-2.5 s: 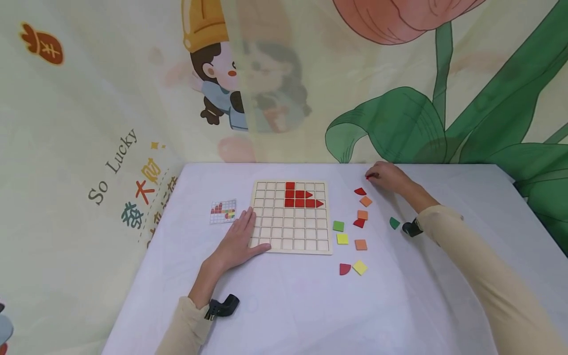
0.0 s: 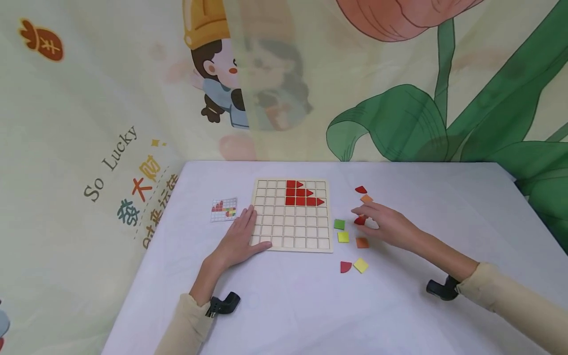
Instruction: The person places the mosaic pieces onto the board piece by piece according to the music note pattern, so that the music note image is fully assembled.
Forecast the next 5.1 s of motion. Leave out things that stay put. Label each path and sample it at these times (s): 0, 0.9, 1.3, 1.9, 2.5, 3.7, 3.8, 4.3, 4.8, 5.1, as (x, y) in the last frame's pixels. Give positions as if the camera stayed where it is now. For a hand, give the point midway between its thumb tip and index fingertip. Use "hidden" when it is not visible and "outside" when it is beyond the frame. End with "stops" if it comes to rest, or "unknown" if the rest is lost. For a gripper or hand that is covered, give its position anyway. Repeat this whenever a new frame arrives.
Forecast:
orange square tile: (363, 213) (363, 213) (362, 211) (303, 207) (289, 209) stops
green square tile: (339, 224) (339, 224) (339, 224) (339, 224) (339, 224) (339, 224) (339, 224) (339, 224) (338, 220) (315, 217)
right hand: (355, 223) (367, 222) (361, 219) (301, 211) (285, 215) (375, 232) (370, 233) (343, 231) (338, 225) (313, 221)

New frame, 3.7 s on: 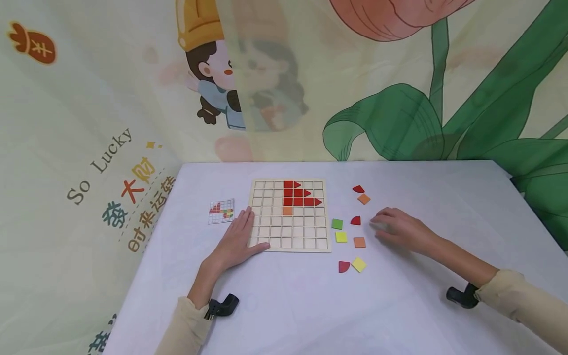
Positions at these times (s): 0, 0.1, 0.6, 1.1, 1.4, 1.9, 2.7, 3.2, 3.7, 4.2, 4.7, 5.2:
green square tile: (337, 224) (337, 224) (337, 224) (336, 220) (313, 217) (286, 222) stops
right hand: (372, 231) (367, 232) (341, 231) (335, 225) (311, 222) (286, 225) (284, 226) (293, 229) (357, 231) (378, 232) (366, 247) (354, 239)

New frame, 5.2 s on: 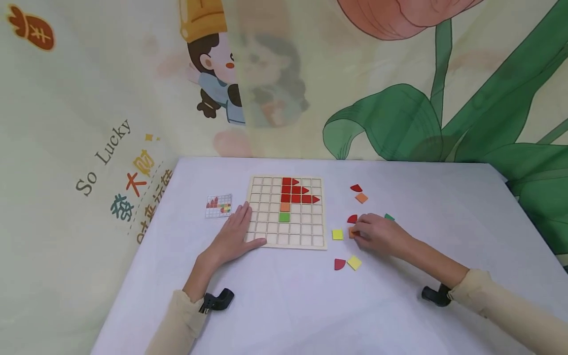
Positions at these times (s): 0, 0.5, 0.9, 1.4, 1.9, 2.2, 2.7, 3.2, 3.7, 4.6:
orange square tile: (353, 233) (295, 226) (284, 228) stops
red quarter-circle tile: (356, 187) (356, 187) (356, 187) (356, 187) (356, 187) (356, 187) (356, 186) (358, 184) (314, 213) (282, 237)
right hand: (351, 238) (293, 231) (282, 234) (280, 234) (323, 214) (354, 192) (354, 189) (353, 187) (310, 216) (279, 240)

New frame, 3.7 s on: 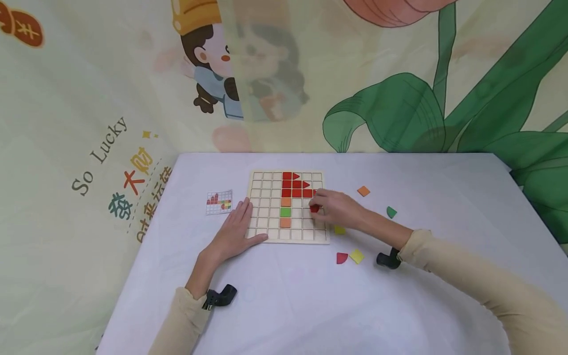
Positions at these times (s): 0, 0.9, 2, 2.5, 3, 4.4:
red quarter-circle tile: (315, 208) (283, 234) stops
yellow square tile: (357, 256) (357, 256) (357, 256) (357, 256) (356, 257) (271, 233)
right hand: (311, 212) (280, 236) (321, 247) (357, 251) (356, 263) (270, 238)

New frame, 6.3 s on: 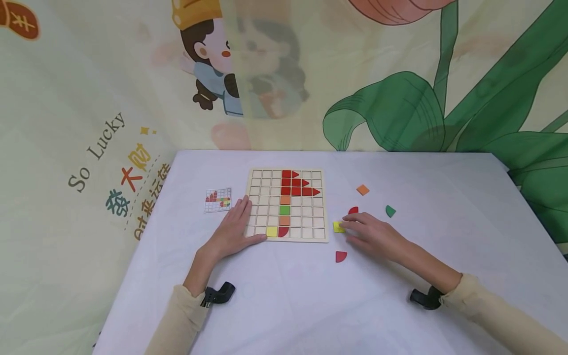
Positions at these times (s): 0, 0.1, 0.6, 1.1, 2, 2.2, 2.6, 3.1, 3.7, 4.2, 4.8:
yellow square tile: (338, 227) (338, 227) (337, 228) (311, 221) (272, 221) stops
right hand: (343, 235) (340, 233) (338, 232) (310, 225) (270, 226) (269, 226) (269, 226) (300, 241) (356, 218) stops

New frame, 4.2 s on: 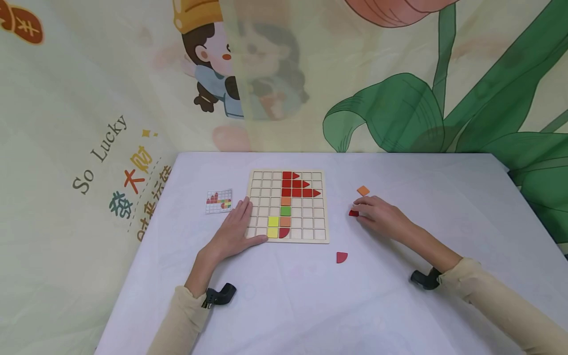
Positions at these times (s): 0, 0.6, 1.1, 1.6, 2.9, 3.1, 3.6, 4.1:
red quarter-circle tile: (353, 213) (353, 213) (351, 212) (353, 214) (278, 209) (273, 210) stops
right hand: (355, 217) (354, 218) (352, 218) (350, 219) (274, 214) (270, 215) stops

